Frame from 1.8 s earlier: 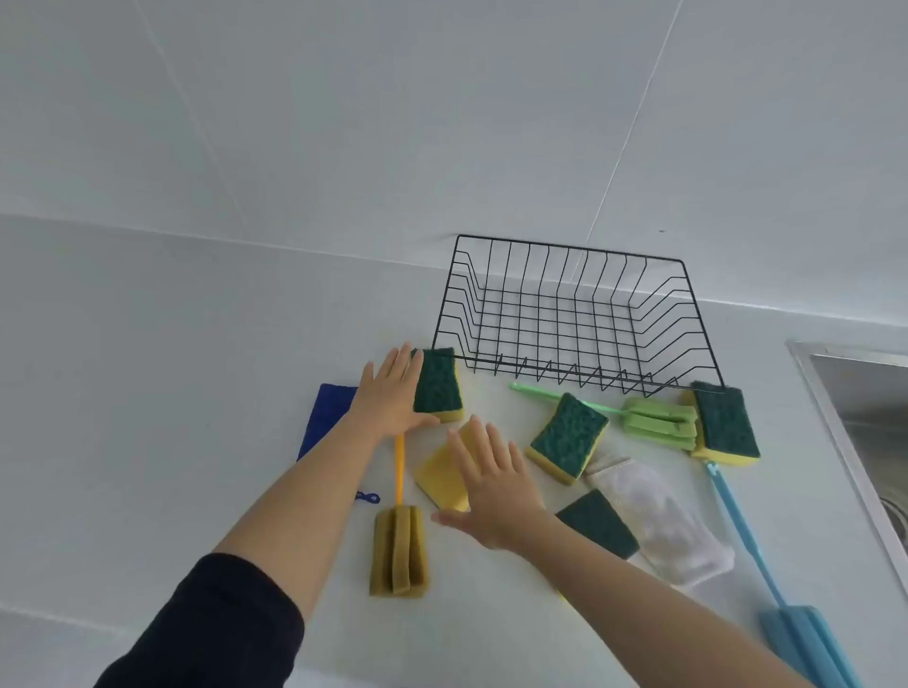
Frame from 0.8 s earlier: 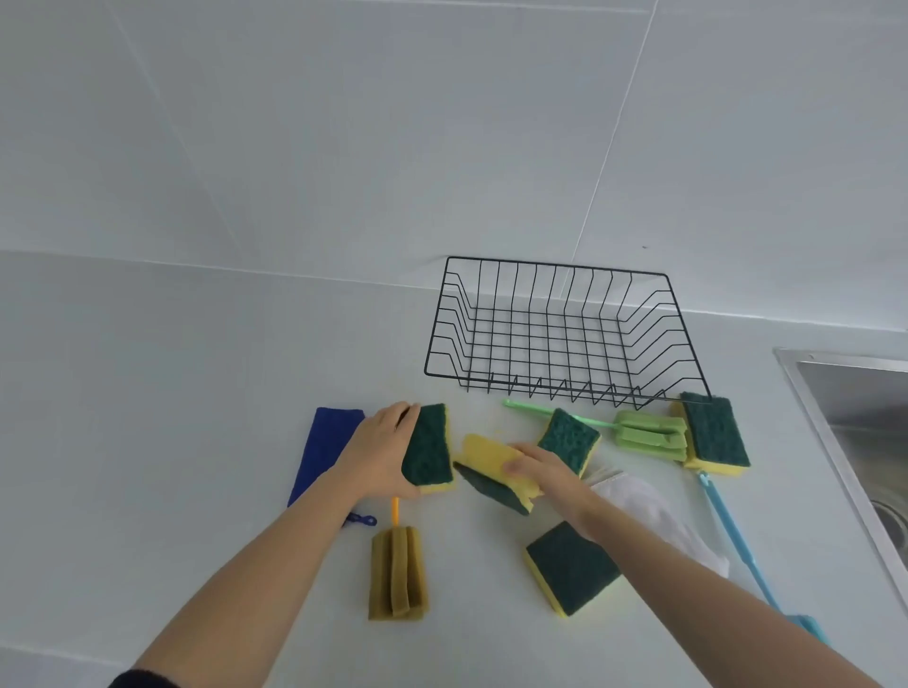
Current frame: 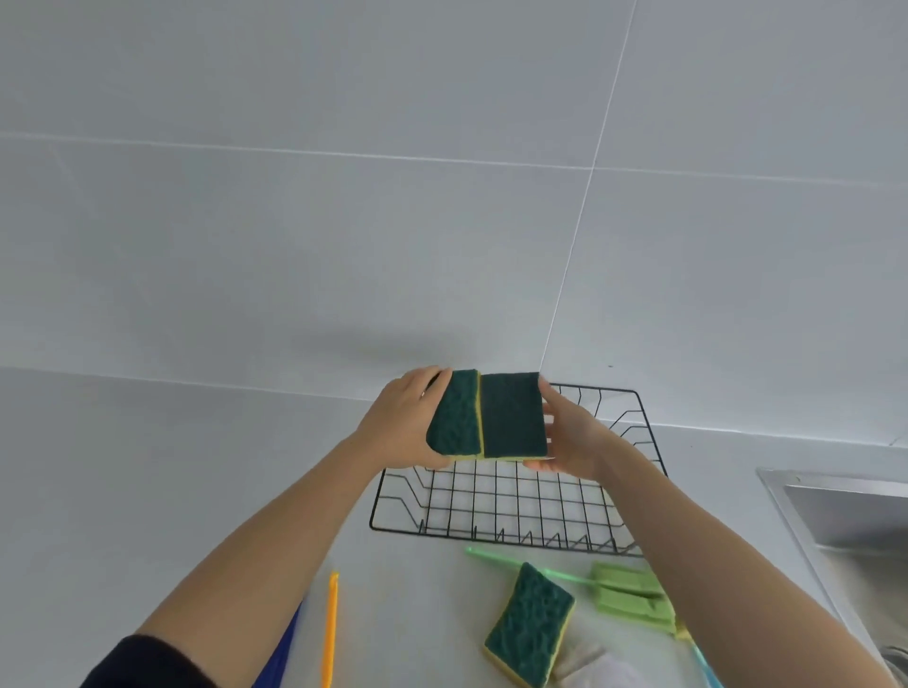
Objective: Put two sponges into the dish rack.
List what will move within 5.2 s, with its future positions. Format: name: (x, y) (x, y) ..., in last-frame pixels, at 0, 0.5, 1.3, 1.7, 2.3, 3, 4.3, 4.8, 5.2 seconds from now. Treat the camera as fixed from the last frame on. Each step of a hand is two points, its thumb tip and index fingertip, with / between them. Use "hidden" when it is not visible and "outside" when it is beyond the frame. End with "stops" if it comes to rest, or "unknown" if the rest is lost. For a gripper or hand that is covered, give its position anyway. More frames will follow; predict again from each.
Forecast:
yellow sponge with mottled green pad: (455, 416) (469, 428) (460, 432) (460, 454) stops
yellow sponge with dark green pad: (512, 416) (512, 432) (500, 439) (502, 455) stops
yellow sponge with mottled green pad: (529, 626) (529, 626) (529, 626) (529, 626) (529, 626) (534, 627) (462, 422) (463, 423) (464, 413)
yellow sponge with dark green pad: outside outside outside outside outside outside (517, 434) (499, 426) (504, 420)
left hand: (461, 453)/(452, 360) (465, 459)/(469, 389) (455, 464)/(460, 393) (499, 466)/(489, 381) (516, 683)/(546, 555) (509, 674)/(557, 571) (458, 453)/(467, 372) (459, 450)/(470, 379) (478, 440)/(473, 361)
right hand: (531, 383)/(511, 414) (520, 426)/(521, 434) (508, 429)/(521, 434) (524, 438)/(556, 390) outside/(591, 619) outside (526, 471)/(511, 388) (512, 453)/(490, 387) (501, 443)/(507, 367)

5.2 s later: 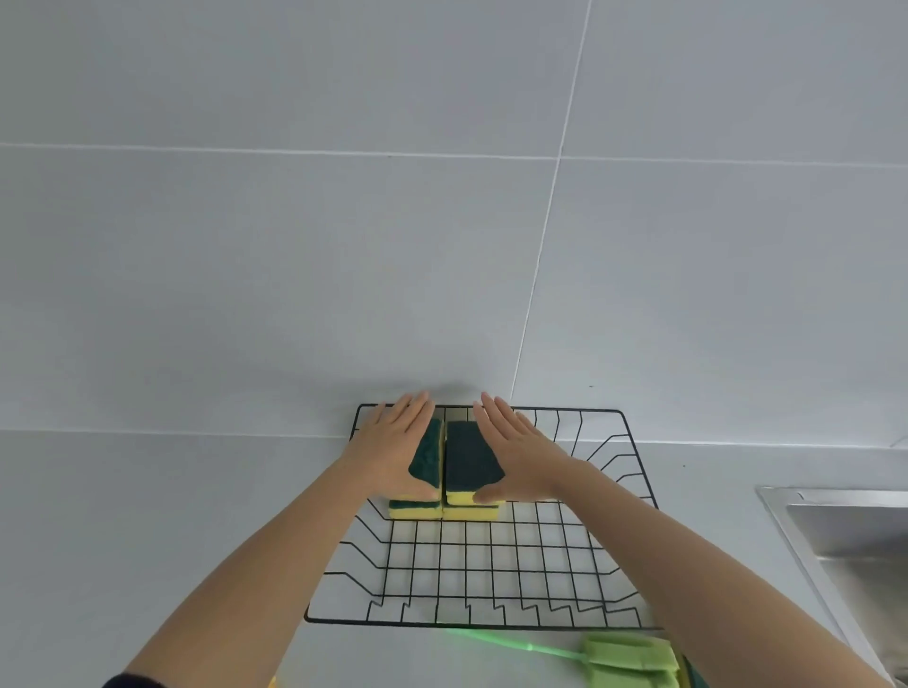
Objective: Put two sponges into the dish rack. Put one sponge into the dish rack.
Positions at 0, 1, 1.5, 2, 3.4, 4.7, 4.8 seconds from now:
yellow sponge with mottled green pad: (424, 457) (410, 469) stops
yellow sponge with green pad: (692, 674) (692, 674) (720, 653) (750, 662) (440, 435) stops
left hand: (443, 489)/(433, 391) outside/(742, 601) (722, 670)/(673, 625) (747, 684)/(702, 661) (426, 443)/(426, 433) outside/(713, 678) outside
right hand: (469, 493)/(473, 397) outside/(823, 575) outside/(759, 662) outside/(765, 684) (451, 452)/(452, 462) outside outside

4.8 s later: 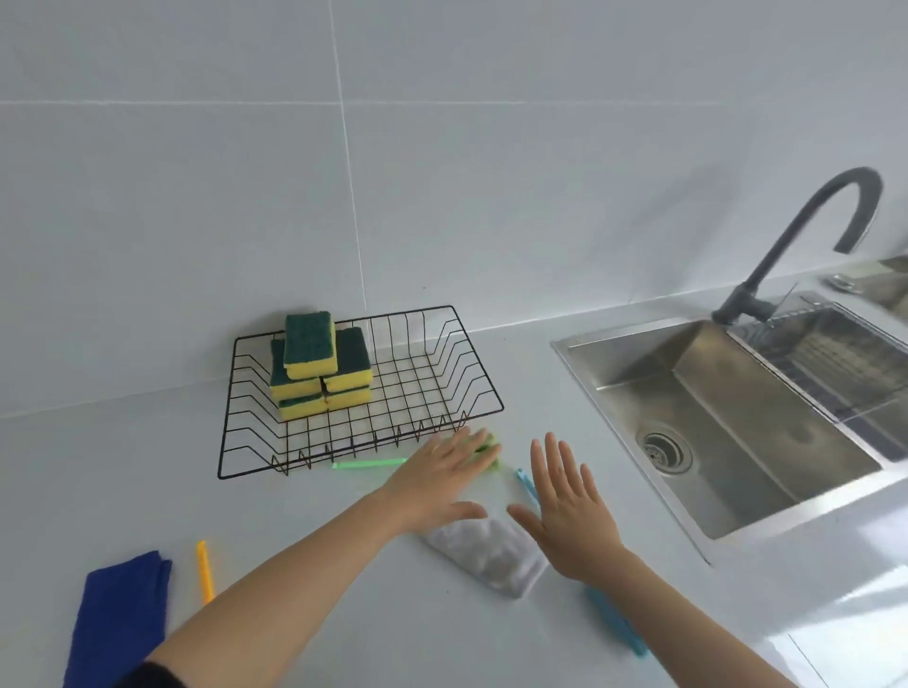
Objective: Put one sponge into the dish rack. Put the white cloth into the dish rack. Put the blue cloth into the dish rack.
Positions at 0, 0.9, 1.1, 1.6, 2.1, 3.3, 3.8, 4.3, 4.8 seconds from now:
white cloth: (487, 552) (480, 559) (476, 535) (441, 356) (417, 344) (410, 363) stops
left hand: (492, 504)/(499, 436) (455, 544)/(466, 517) (446, 523)/(455, 504) (419, 355)/(419, 345) (401, 344)/(399, 335) (406, 332)/(393, 319) (254, 387)/(219, 327) (65, 605)/outside (89, 676)/outside
right hand: (527, 512)/(546, 434) (494, 563)/(499, 535) (490, 536)/(489, 511) (458, 351)/(456, 337) (432, 337)/(428, 329) (413, 327)/(411, 312) (332, 367)/(349, 305) (129, 546)/(142, 455) (72, 630)/(58, 567)

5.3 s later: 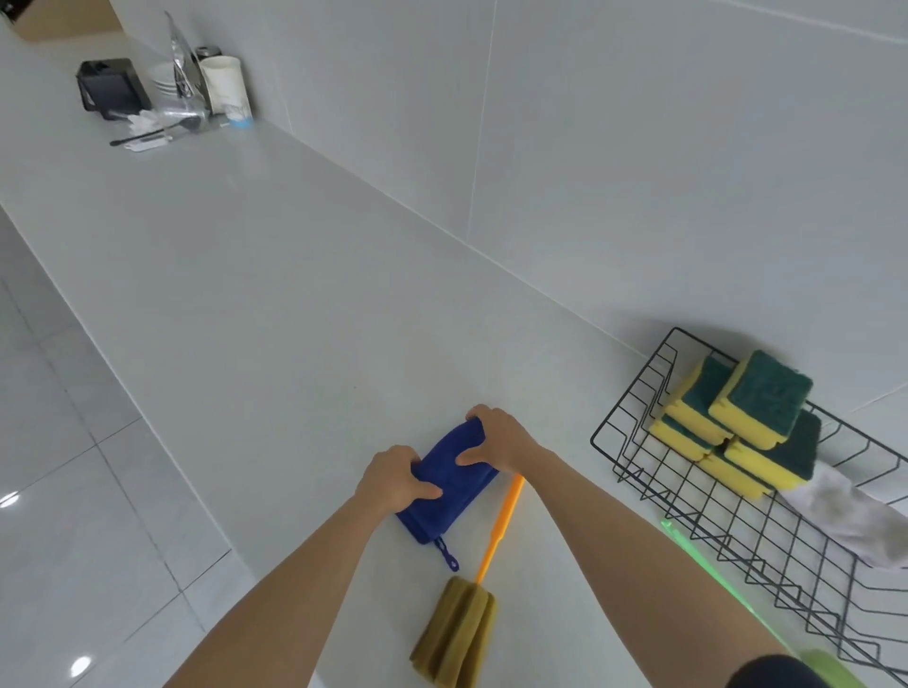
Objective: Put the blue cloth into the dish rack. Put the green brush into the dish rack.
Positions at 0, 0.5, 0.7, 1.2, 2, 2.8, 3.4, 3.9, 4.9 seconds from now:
blue cloth: (448, 481) (522, 427) (652, 413) outside (862, 501) (876, 505) stops
green sponge brush: (777, 636) (777, 636) (777, 636) (777, 636) (777, 636) (777, 636) (777, 636) (777, 636) (895, 685)
left hand: (440, 490)/(425, 478) (503, 423)/(500, 406) (633, 396)/(633, 381) outside (856, 468)/(841, 454) outside (890, 648)/(825, 556) (741, 609)/(751, 567) (759, 585)/(734, 580)
right hand: (456, 456)/(468, 417) (546, 416)/(575, 395) (686, 406)/(718, 388) outside (905, 519)/outside outside outside outside outside

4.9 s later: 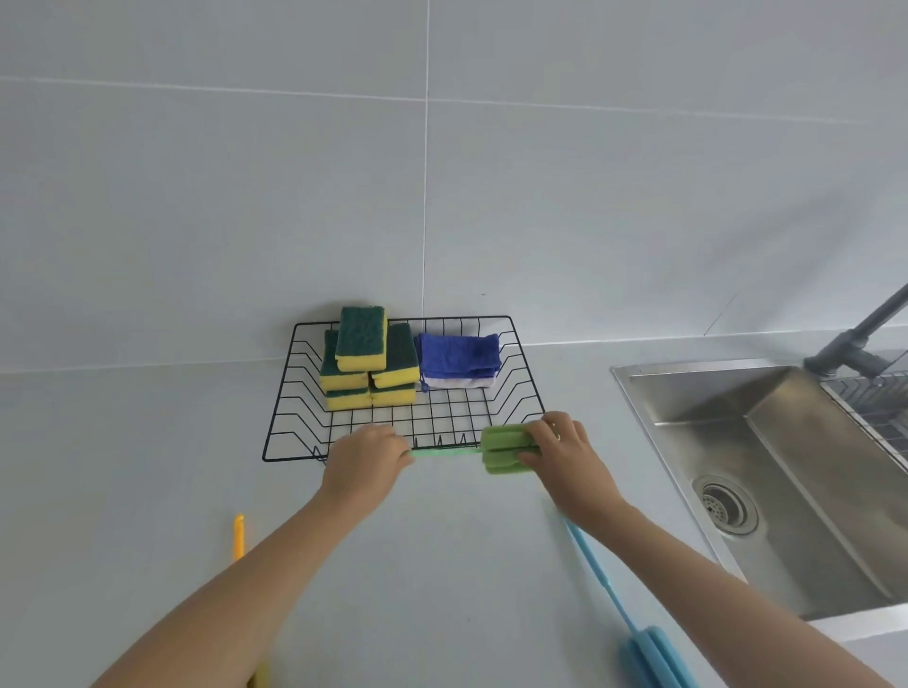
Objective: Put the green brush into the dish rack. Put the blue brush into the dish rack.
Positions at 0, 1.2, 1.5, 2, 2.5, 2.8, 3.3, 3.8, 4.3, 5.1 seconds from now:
green sponge brush: (480, 450) (437, 402) stops
blue sponge brush: (630, 626) (630, 626) (630, 626) (630, 626) (630, 626) (598, 619) (598, 533) (469, 395) (450, 425) (437, 434)
left hand: (406, 458)/(391, 469) (389, 404)/(377, 410) (429, 381)/(414, 356) (590, 474)/(572, 406) (604, 578)/(617, 540) (594, 572)/(586, 559) (540, 523)/(529, 511) (411, 401)/(399, 395) (400, 417)/(390, 420) (403, 409)/(394, 382)
right hand: (524, 445)/(527, 430) (482, 414)/(469, 406) (469, 376)/(488, 340) (604, 460)/(658, 409) (651, 631)/(708, 588) (641, 662)/(658, 626) (646, 554)/(638, 521) (499, 386)/(489, 366) (469, 410)/(464, 402) (460, 394)/(467, 363)

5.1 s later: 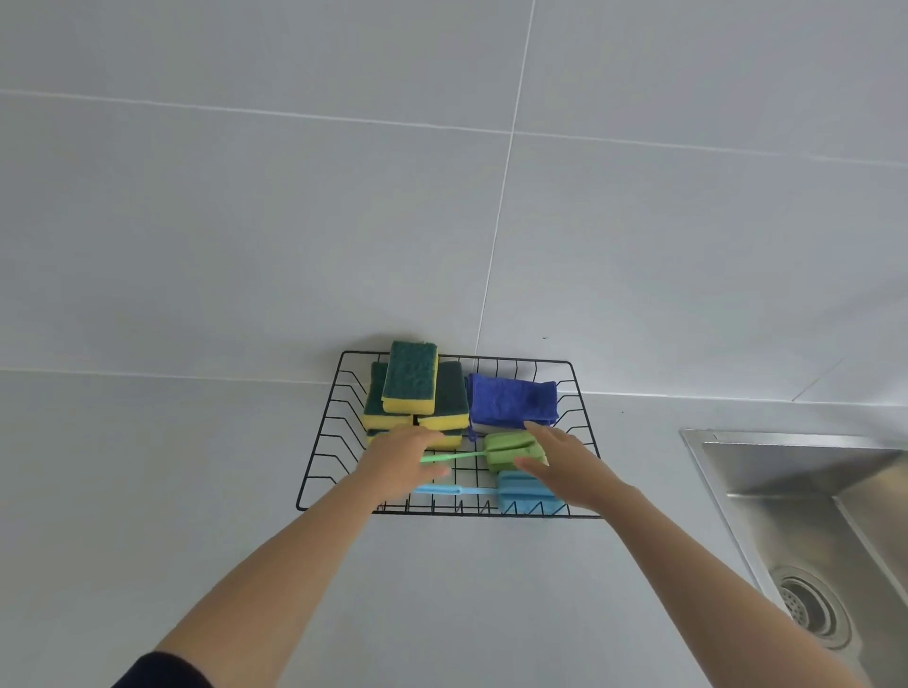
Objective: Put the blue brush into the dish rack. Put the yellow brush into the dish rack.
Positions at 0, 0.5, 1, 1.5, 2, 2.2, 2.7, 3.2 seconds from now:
yellow sponge brush: (272, 612) (272, 612) (272, 612) outside outside (194, 622) (403, 456) (418, 463)
left hand: (449, 465)/(441, 430) (364, 523)/(333, 407) (239, 656)/(164, 592) outside outside (150, 671)/(168, 613) (378, 467)/(392, 437) (398, 463)/(410, 446)
right hand: (515, 457)/(524, 419) (417, 481)/(457, 390) (252, 644)/(230, 535) (263, 662)/(239, 647) (258, 616)/(251, 609) (266, 579)/(269, 564) (457, 449)/(461, 439) (469, 454)/(470, 450)

